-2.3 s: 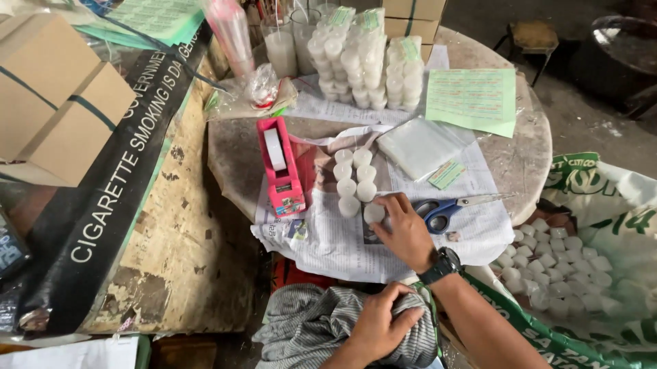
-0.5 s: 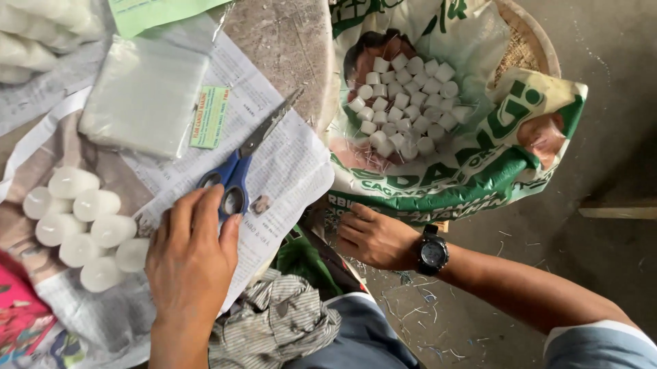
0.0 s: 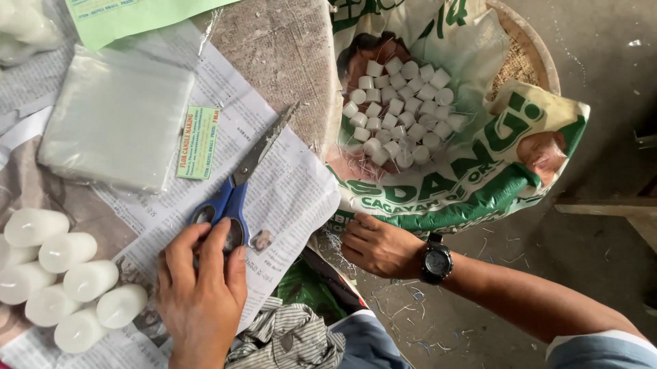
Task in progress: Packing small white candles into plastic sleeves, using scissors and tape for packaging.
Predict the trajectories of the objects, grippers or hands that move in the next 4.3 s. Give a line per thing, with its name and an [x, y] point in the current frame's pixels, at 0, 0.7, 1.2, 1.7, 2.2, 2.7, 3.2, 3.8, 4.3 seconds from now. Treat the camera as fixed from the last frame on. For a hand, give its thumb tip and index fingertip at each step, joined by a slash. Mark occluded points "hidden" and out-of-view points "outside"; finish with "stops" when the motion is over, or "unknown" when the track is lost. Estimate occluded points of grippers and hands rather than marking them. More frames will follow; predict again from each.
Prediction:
small white candle: hidden hidden hidden hidden hidden hidden [373, 332] outside outside
blue-handled scissors: [238, 182] [238, 182] [238, 182] [238, 182] [243, 180] [231, 339] [274, 363] [279, 363] [283, 364]
left hand: [241, 247]/[226, 223] [238, 248]/[224, 225] [245, 250]/[229, 226] [236, 244]/[223, 222] [232, 247]/[221, 197] outside/[265, 358] outside outside outside
right hand: [348, 252]/[351, 247] [346, 242]/[347, 239] [377, 130]/[380, 133] [369, 141]/[364, 126] [391, 214]/[394, 207] [419, 293]/[417, 279] [389, 335]/[358, 302] outside outside

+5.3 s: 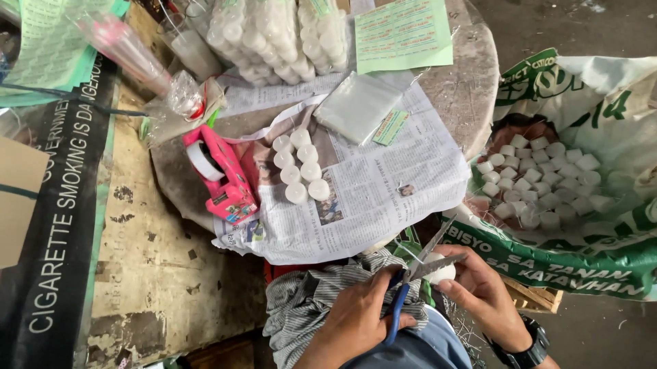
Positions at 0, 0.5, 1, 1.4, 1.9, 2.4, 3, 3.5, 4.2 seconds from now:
small white candle: [439, 270] [439, 272] [442, 269] [445, 269] [455, 258] [462, 255] [455, 257] [460, 256] [465, 252]
left hand: [417, 321]/[400, 269] [420, 326]/[406, 276] [409, 313]/[403, 272] [414, 313]/[408, 277] [402, 309]/[398, 278] [400, 302]/[394, 286] [403, 306]/[395, 284] [398, 304]/[393, 293] [401, 307]/[392, 291]
right hand: [442, 280]/[435, 251] [443, 280]/[438, 260] [445, 278]/[437, 258] [447, 278]/[446, 257] [468, 265]/[454, 246] [466, 266]/[466, 251] [450, 275]/[465, 249] [449, 273]/[476, 254] [454, 259]/[480, 243]

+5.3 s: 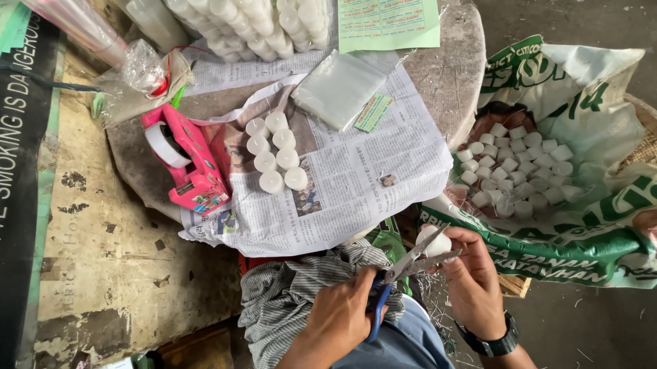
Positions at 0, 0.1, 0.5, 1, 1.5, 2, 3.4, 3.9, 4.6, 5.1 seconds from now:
small white candle: [434, 242] [433, 244] [442, 242] [447, 243] [446, 245] [448, 244] [429, 240] [414, 257] [376, 278] [386, 270]
blue-handled scissors: [390, 278] [390, 277] [392, 276] [390, 279] [393, 278] [396, 279] [377, 153] stops
grey striped cloth: [298, 291] [298, 291] [298, 291] [298, 291] [298, 291] [298, 291] [293, 294] [320, 303] [313, 294] [331, 285]
left hand: [382, 305]/[375, 279] [383, 303]/[376, 279] [385, 302]/[378, 281] [385, 308]/[376, 286] [388, 310]/[376, 287] [391, 309]/[382, 285] [357, 291]/[362, 260] [259, 311]/[241, 315] [338, 272]/[344, 266] [332, 275]/[327, 270]
right hand: [451, 257]/[447, 234] [442, 261]/[448, 235] [438, 260]/[461, 246] [438, 257]/[455, 246] [441, 257]/[457, 252] [446, 253]/[454, 252] [439, 257]/[442, 231] [422, 272]/[423, 244] [374, 291]/[375, 264] [401, 278]/[388, 257]

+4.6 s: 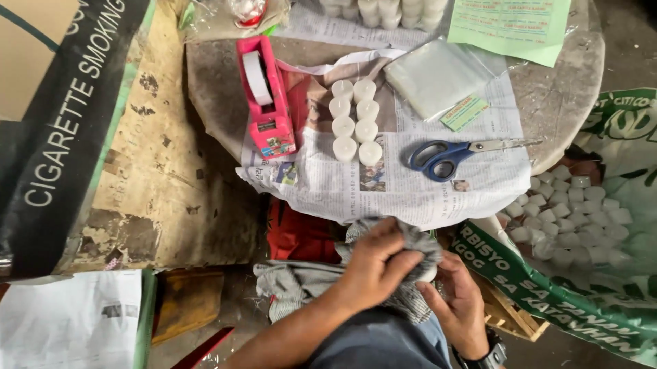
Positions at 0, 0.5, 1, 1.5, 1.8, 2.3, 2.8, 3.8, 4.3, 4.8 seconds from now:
small white candle: [428, 272] [438, 268] [449, 265] [462, 247] [453, 263] hidden hidden [432, 260] [412, 260] [344, 175]
grey striped cloth: [370, 266] [387, 263] [384, 276] [397, 270] [398, 269] [387, 273] [387, 263] [376, 269] [352, 284] [339, 280]
left hand: [415, 253]/[418, 249] [401, 254]/[395, 248] [411, 268]/[410, 264] [426, 267]/[424, 257] [429, 261]/[427, 250] [438, 249]/[444, 230] [448, 274]/[436, 266] [396, 239]/[403, 223] [396, 246]/[405, 249] [411, 276]/[407, 265]
right hand: [425, 284]/[431, 259] [456, 280]/[444, 256] [462, 280]/[460, 256] [473, 265]/[471, 239] [464, 271]/[442, 247] [427, 280]/[442, 240] [449, 265]/[437, 246] [460, 266]/[427, 248] [402, 282]/[425, 242] [338, 183]/[335, 169]

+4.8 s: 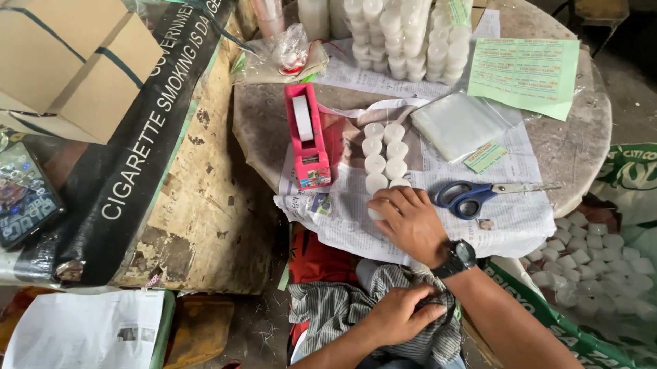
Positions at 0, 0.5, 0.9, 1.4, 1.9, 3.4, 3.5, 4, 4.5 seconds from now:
small white candle: hidden hidden hidden hidden hidden outside outside [655, 309] [634, 332]
blue-handled scissors: [485, 193] [485, 193] [485, 193] [485, 193] [485, 193] [510, 194] [533, 209] [510, 319] [484, 318]
grey striped cloth: [370, 313] [381, 304] [407, 306] [412, 288] stops
left hand: [443, 311]/[438, 301] [444, 328]/[441, 301] [435, 323]/[435, 306] [541, 314]/[539, 289] [562, 285]/[557, 268] [504, 206]/[516, 182] [529, 232]/[544, 201] [513, 342]/[528, 312] [482, 347]/[485, 303]
right hand: [374, 217]/[373, 204] [410, 214]/[411, 196] [610, 230]/[618, 220] [614, 245]/[624, 234] [582, 271]/[580, 270] outside [654, 308]/outside [648, 324]/outside [629, 352]/[643, 323]

